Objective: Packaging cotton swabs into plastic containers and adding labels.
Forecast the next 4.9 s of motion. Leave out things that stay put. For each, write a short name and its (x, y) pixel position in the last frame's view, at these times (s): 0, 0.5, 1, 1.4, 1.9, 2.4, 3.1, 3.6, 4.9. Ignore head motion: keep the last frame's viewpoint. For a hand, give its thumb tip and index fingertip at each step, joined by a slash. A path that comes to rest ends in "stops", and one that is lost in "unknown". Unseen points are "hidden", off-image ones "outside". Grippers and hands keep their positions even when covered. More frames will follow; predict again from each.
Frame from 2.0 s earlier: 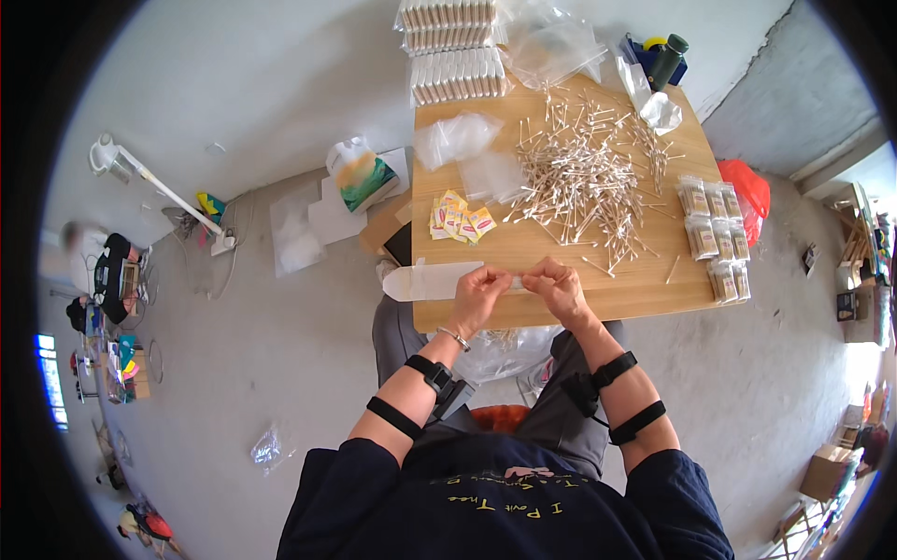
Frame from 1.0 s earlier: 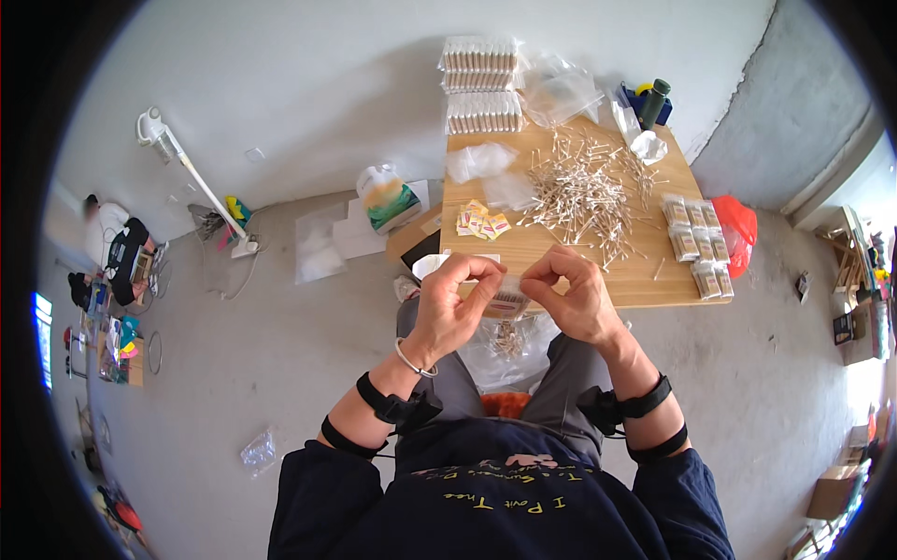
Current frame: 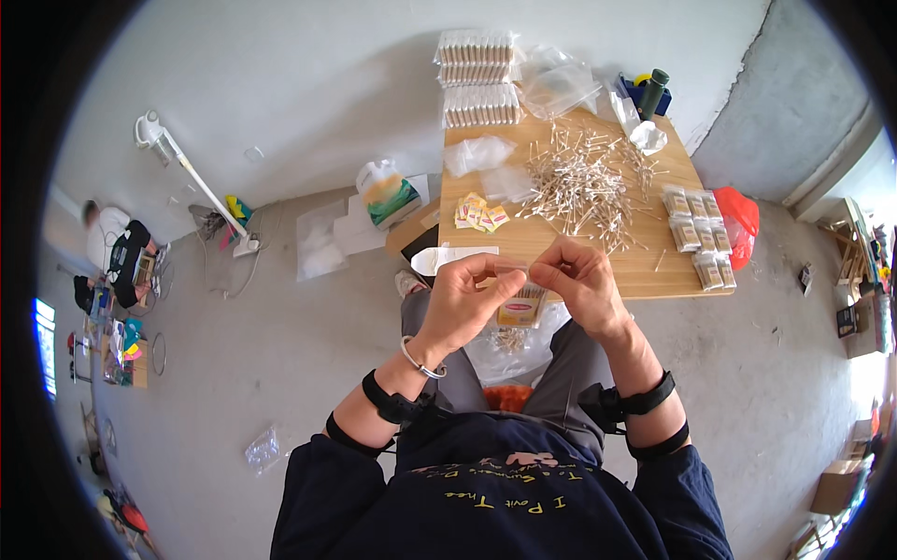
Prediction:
labelled clear pack of cotton swabs: (520, 301) (536, 288) (523, 289) (538, 289) (542, 290) (545, 291) (536, 275) (507, 260) (524, 278)
left hand: (517, 272)/(523, 272) (509, 267)/(516, 240) (528, 297)/(531, 273) (535, 303)/(529, 271) (535, 307)/(530, 276) (544, 305)/(540, 276) (535, 287)/(531, 263) (483, 241)/(507, 243) (520, 277)/(522, 270)
right hand: (531, 272)/(536, 274) (552, 247)/(548, 257) (557, 273)/(540, 242) (539, 309)/(539, 273) (542, 310)/(543, 278) (544, 309)/(548, 279) (539, 302)/(538, 265) (523, 298)/(516, 277) (528, 281)/(525, 270)

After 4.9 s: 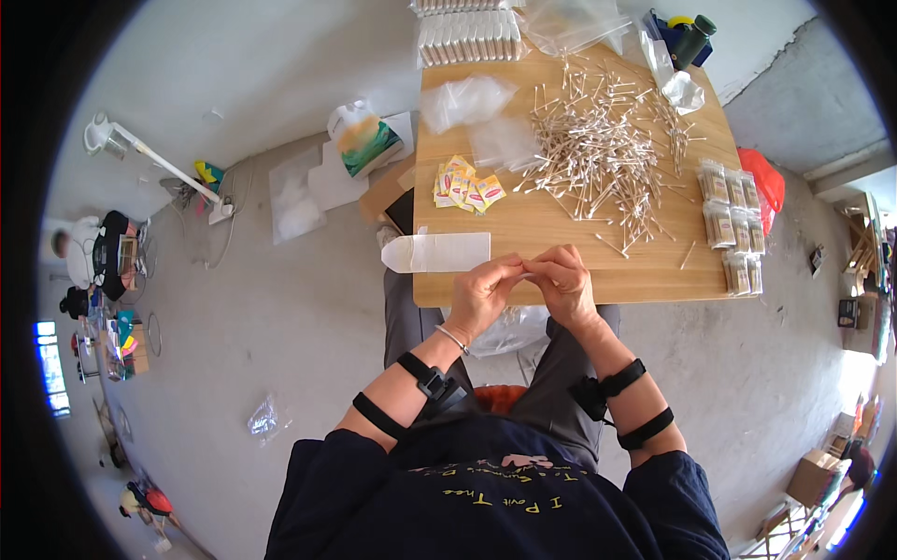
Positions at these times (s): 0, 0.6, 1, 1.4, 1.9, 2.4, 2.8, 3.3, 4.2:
labelled clear pack of cotton swabs: (524, 274) (521, 279) (521, 275) (526, 268) (524, 259) (521, 256) (523, 260) stops
left hand: (519, 273)/(522, 265) (517, 279)/(518, 270) (513, 276)/(516, 270) (511, 274)/(521, 266) (510, 267)/(519, 257) (519, 258)/(516, 248) (516, 253)/(520, 253) (520, 257)/(523, 254) (512, 266)/(522, 260)
right hand: (529, 277)/(526, 265) (525, 282)/(530, 275) (531, 277)/(529, 268) (542, 278)/(532, 260) (537, 271)/(531, 254) (533, 255)/(533, 248) (529, 258)/(532, 255) (535, 260)/(536, 259) (545, 271)/(538, 256)

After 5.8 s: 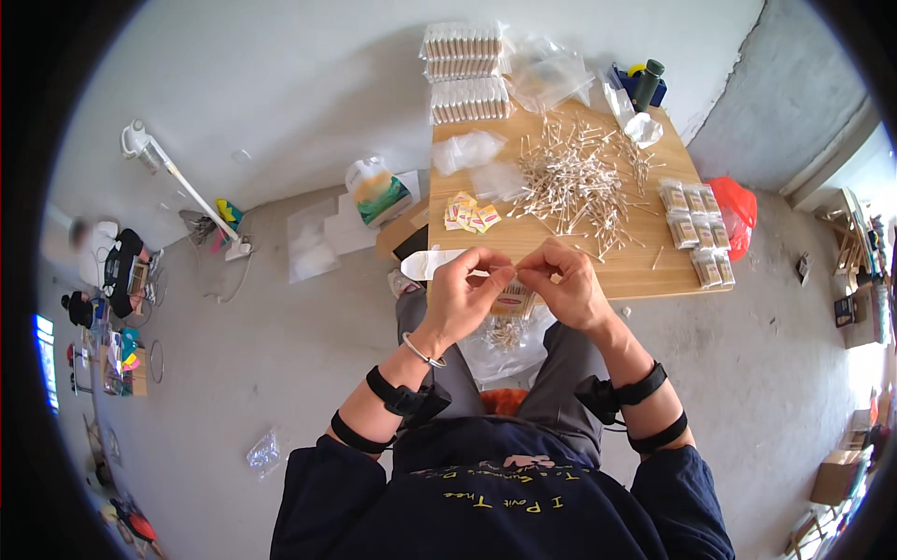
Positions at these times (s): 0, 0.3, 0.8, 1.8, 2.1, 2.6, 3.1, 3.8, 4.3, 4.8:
labelled clear pack of cotton swabs: (512, 297) (508, 306) (517, 310) (526, 322) (538, 309) (528, 305) (541, 315) (551, 315) (525, 293) (518, 269)
left hand: (506, 269)/(504, 269) (493, 273)/(494, 271) (508, 284)/(506, 280) (504, 270)/(515, 282) (509, 300)/(503, 256) (527, 317)/(528, 288) (531, 331)/(529, 304) (538, 336)/(535, 297) (490, 255)/(515, 253) (514, 267)/(513, 248)
right hand: (522, 278)/(521, 269) (536, 278)/(538, 277) (524, 290)/(528, 285) (535, 272)/(539, 280) (543, 259)/(539, 269) (546, 320)/(535, 267) (543, 336)/(542, 302) (544, 339)/(548, 302) (536, 339)/(526, 328) (528, 272)/(523, 252)

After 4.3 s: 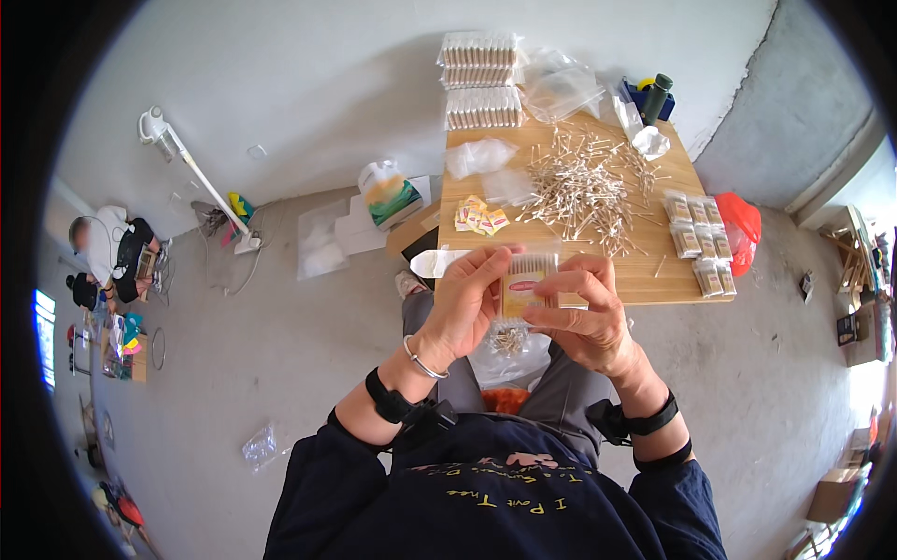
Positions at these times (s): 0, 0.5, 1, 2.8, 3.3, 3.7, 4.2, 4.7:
labelled clear pack of cotton swabs: (528, 286) (522, 260) (524, 255) (522, 258) (522, 255) (522, 254) (526, 258) (539, 287)
left hand: (497, 249)/(521, 249) (519, 265)/(519, 247) (523, 269)/(522, 261) (508, 280)/(518, 269) (508, 275)/(518, 265) (511, 273)/(517, 263) (511, 266)/(509, 262) (516, 286)/(514, 283)
right hand: (538, 331)/(528, 317) (532, 270)/(529, 251) (527, 268)/(525, 262) (538, 284)/(529, 265) (535, 281)/(528, 263) (535, 280)/(527, 263) (529, 266)/(533, 263) (531, 288)/(533, 285)

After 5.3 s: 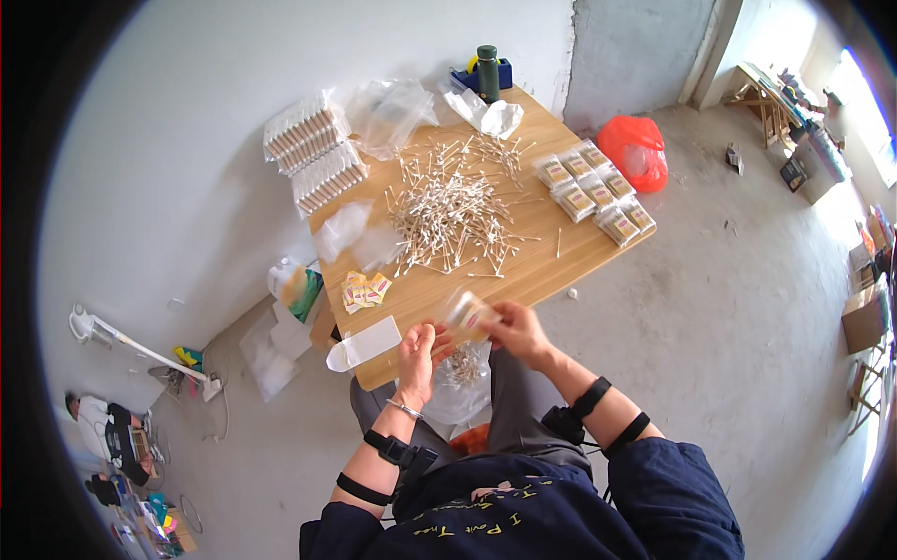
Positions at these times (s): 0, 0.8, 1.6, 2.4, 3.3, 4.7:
labelled clear pack of cotton swabs: (469, 316) (599, 240) stops
small empty clear plastic bag: (376, 248) (376, 248) (384, 257) (345, 335) (339, 331) (327, 368)
left hand: (429, 327)/(434, 326) (399, 350)/(400, 346) unknown
right hand: (479, 321)/(482, 312) (597, 253)/(617, 251) (399, 257)/(396, 247) (382, 319)/(381, 313) (367, 272)/(367, 276) (324, 355)/(343, 359)

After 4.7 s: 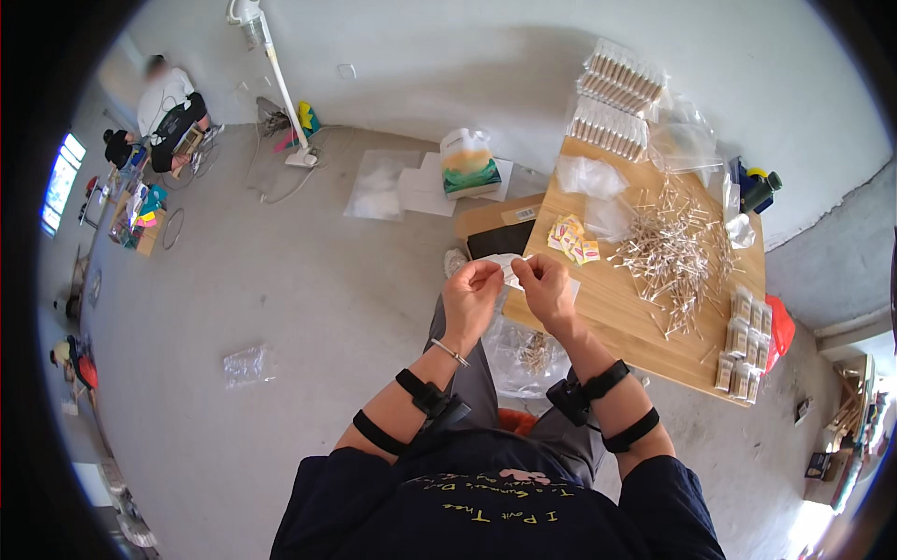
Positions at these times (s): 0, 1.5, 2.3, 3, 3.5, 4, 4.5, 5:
small empty clear plastic bag: (507, 270) (489, 269) (498, 272) stops
wooden cotton swab: hidden hidden hidden hidden (639, 302) (639, 302) (612, 296) (613, 298)
left hand: (501, 273)/(496, 263) (494, 277)/(476, 280) (488, 288)/(454, 271) (562, 311)/(574, 293) (565, 311)/(577, 294) (568, 309)/(575, 298) (574, 312)/(578, 299) (573, 315)/(577, 312)
right hand: (514, 258)/(519, 275) (512, 262)/(504, 254) (526, 268)/(531, 247) (633, 321)/(648, 313) (630, 310)/(641, 293) (620, 327)/(626, 310) (594, 318)/(597, 310) (620, 317)/(621, 309)

